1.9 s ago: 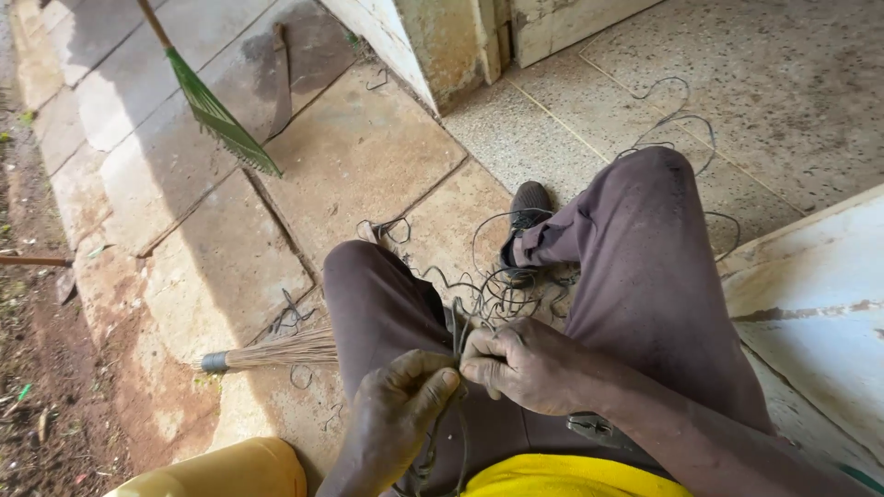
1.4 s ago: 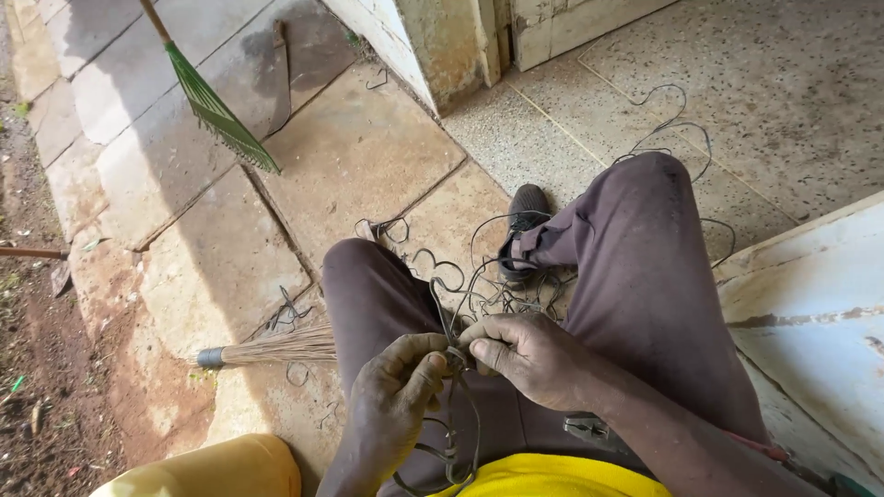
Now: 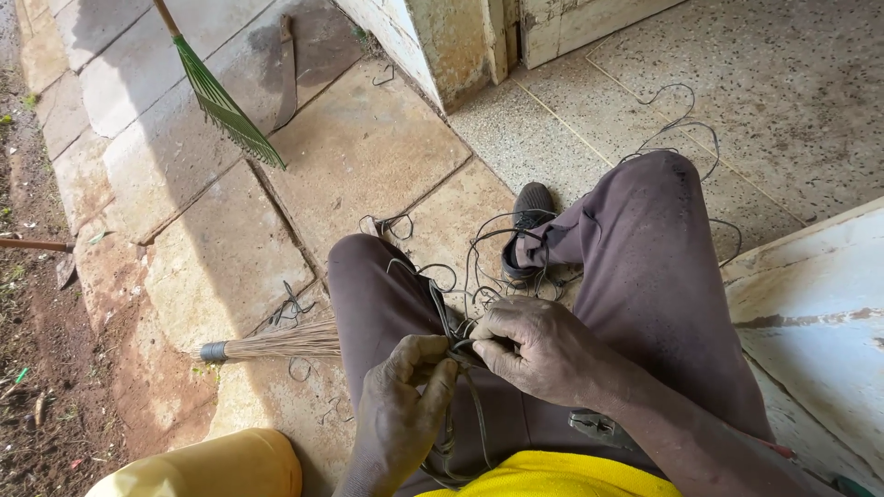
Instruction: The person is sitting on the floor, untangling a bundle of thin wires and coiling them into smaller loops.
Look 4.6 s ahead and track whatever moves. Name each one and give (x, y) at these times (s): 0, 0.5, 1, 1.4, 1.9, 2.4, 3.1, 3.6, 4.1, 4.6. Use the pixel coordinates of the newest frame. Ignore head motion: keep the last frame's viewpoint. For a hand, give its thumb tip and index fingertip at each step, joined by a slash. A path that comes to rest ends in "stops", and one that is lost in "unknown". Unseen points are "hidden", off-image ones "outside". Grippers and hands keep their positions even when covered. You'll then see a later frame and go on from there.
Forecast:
tangled dark grey wire: (459, 347) (455, 341) (458, 343) (452, 343) (477, 319) (486, 307) (457, 325) (469, 330) (450, 325) (449, 342)
left hand: (453, 370)/(450, 352) (448, 350)/(451, 341) (435, 351)/(449, 342) (432, 343)/(434, 324) (482, 378)/(477, 404) (507, 415)/(483, 426) (492, 370)/(471, 393) (454, 333)/(454, 324) (413, 304)/(435, 316) (408, 306)/(407, 261)
right hand: (482, 346)/(484, 350) (475, 349)/(467, 339) (480, 358)/(476, 341) (470, 356)/(464, 344) (487, 307)/(493, 314) (495, 296)/(500, 280) (474, 340)/(474, 332) (467, 352)/(473, 338) (461, 353)/(470, 352) (469, 353)/(469, 353)

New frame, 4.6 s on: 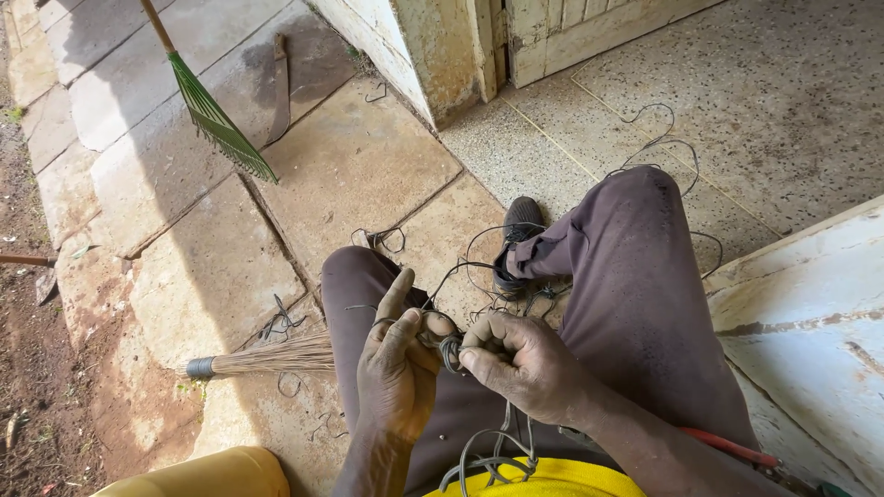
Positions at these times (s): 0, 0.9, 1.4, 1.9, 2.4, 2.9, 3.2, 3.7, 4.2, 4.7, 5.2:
tangled dark grey wire: (450, 352) (458, 332) (469, 333) (482, 322) (471, 357) (462, 361) (456, 372) (455, 338) (455, 362) (465, 353) (465, 339)
left hand: (411, 316)/(410, 272) (408, 295)/(358, 261) (456, 332)/(453, 290) (466, 310)/(468, 299) (453, 340)/(460, 330) (419, 370)/(445, 365) (423, 375)/(428, 373) (393, 316)/(396, 331) (463, 384)/(459, 363) (465, 373)/(458, 348) (457, 361)/(442, 336)
right hand: (470, 363)/(470, 363) (484, 337)/(467, 328) (498, 336)/(469, 325) (514, 326)/(493, 325) (497, 354)/(487, 361) (481, 348)/(475, 361) (473, 355)/(468, 362) (491, 340)/(490, 337) (473, 372)/(478, 357) (475, 367)/(524, 376) (479, 366)/(500, 386)

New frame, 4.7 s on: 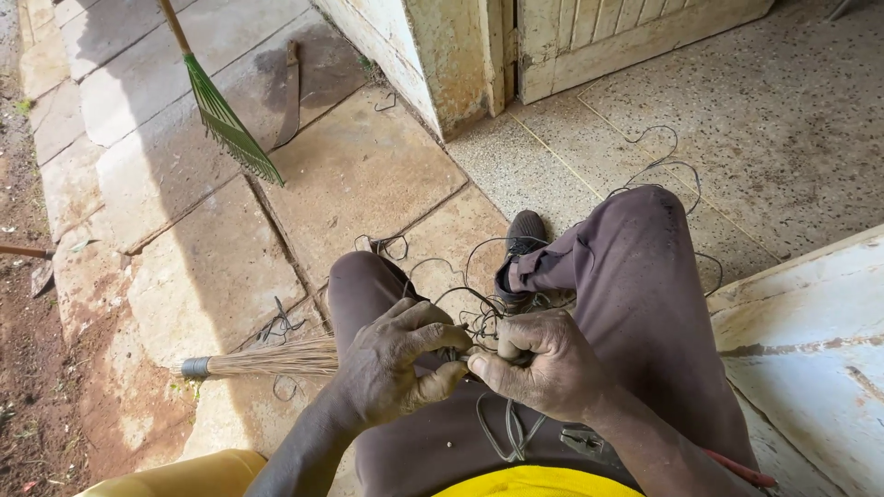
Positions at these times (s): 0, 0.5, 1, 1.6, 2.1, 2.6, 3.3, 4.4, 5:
tangled dark grey wire: (470, 352) (468, 339) (469, 338) (474, 318) (467, 322) (474, 291) (459, 298) (452, 294) (440, 293)
left hand: (469, 371)/(462, 348) (460, 361)/(446, 335) (472, 362)/(444, 350) (475, 330)/(437, 300) (427, 306)/(367, 257) (430, 321)/(410, 270) (432, 260)/(435, 291) (437, 261)/(427, 298) (365, 224)/(408, 251)
right hand: (479, 365)/(527, 375) (481, 366)/(501, 387) (477, 351)/(479, 366) (509, 314)/(521, 349) (498, 313)/(519, 347) (519, 291)/(521, 318) (484, 320)/(494, 352) (478, 303)/(477, 341) (465, 312)/(480, 342)

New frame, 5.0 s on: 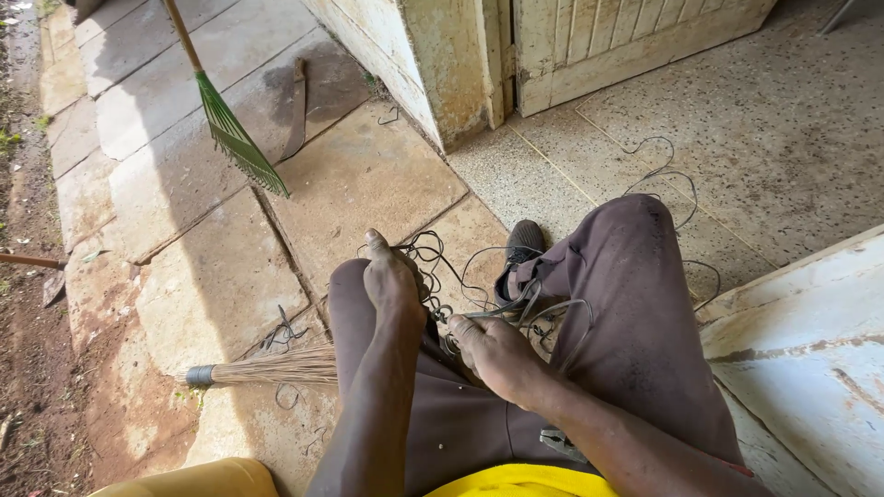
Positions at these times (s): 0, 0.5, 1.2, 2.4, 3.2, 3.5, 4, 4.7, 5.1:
tangled dark grey wire: (435, 304) (389, 276) (440, 318) (463, 333) (462, 341) (459, 341) (475, 352) (464, 339) (469, 333)
left hand: (364, 236)/(405, 262) (280, 200)/(322, 222) (374, 224)/(392, 256) (449, 342)/(447, 338) (453, 353)/(444, 344) (450, 352)/(442, 349) (478, 353)/(483, 353) (457, 344)/(449, 336) (457, 348)/(463, 341)
right hand: (460, 323)/(473, 352) (474, 386)/(502, 427) (461, 333)/(462, 273) (477, 346)/(469, 357) (486, 342)/(477, 363) (474, 356)/(459, 370) (467, 357)/(454, 366) (476, 349)/(474, 373) (475, 349)/(470, 368)

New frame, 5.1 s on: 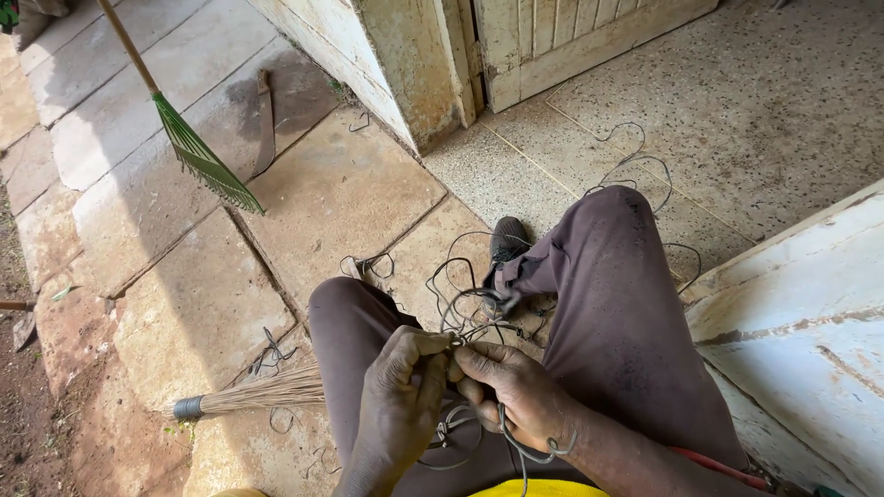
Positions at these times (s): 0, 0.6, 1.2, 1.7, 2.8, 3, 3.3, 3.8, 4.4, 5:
tangled dark grey wire: (456, 341) (463, 341) (449, 347) (450, 352) (464, 356) (455, 353) (442, 352) (447, 348) (445, 366) (442, 366)
left hand: (444, 358)/(449, 351) (460, 373)/(460, 343) (446, 362)/(441, 343) (445, 364)/(438, 359) (390, 386)/(421, 361) (386, 359)/(401, 361) (361, 344)/(373, 346) (413, 361)/(387, 335) (368, 366)/(365, 340) (409, 381)/(400, 421)
right hand: (464, 356)/(461, 376) (466, 350)/(457, 363) (458, 364)/(452, 361) (453, 373)/(468, 362) (479, 328)/(479, 325) (485, 336)/(468, 318) (477, 316)/(455, 332) (476, 314)/(461, 318) (435, 398)/(443, 378) (451, 379)/(448, 374)

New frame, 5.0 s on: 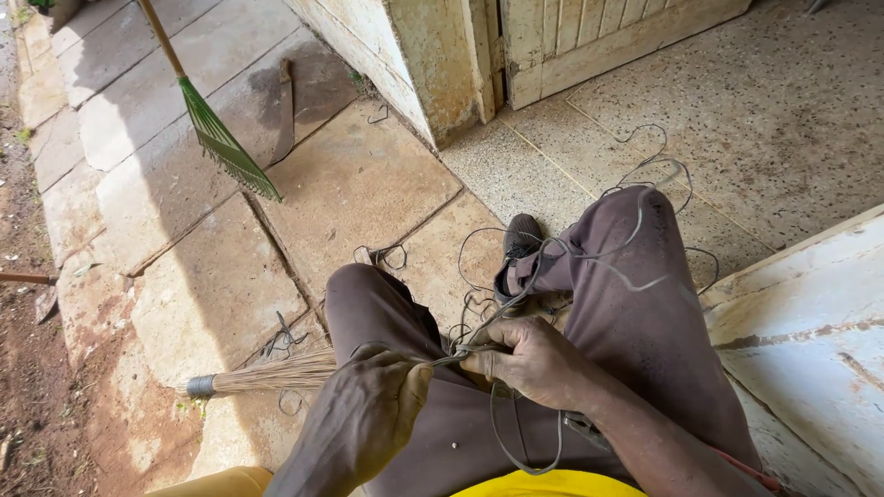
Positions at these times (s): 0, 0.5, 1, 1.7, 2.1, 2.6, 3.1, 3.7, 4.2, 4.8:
tangled dark grey wire: (463, 353) (456, 323) (473, 328) (436, 296) (408, 305) (425, 324) (448, 366) (490, 365) (398, 373) (469, 367)
left hand: (432, 365)/(418, 404) (441, 333)/(422, 292) (431, 388)/(457, 424) (268, 350)/(299, 363) (292, 319)/(349, 334) unknown
right hand: (470, 366)/(468, 362) (473, 329)/(470, 339) (508, 286)/(501, 312) (533, 273)/(536, 276) (442, 367)/(439, 316) (549, 273)/(540, 297) (501, 303)/(501, 295) (481, 322)/(482, 303) (446, 401)/(428, 388) (462, 342)/(449, 346)

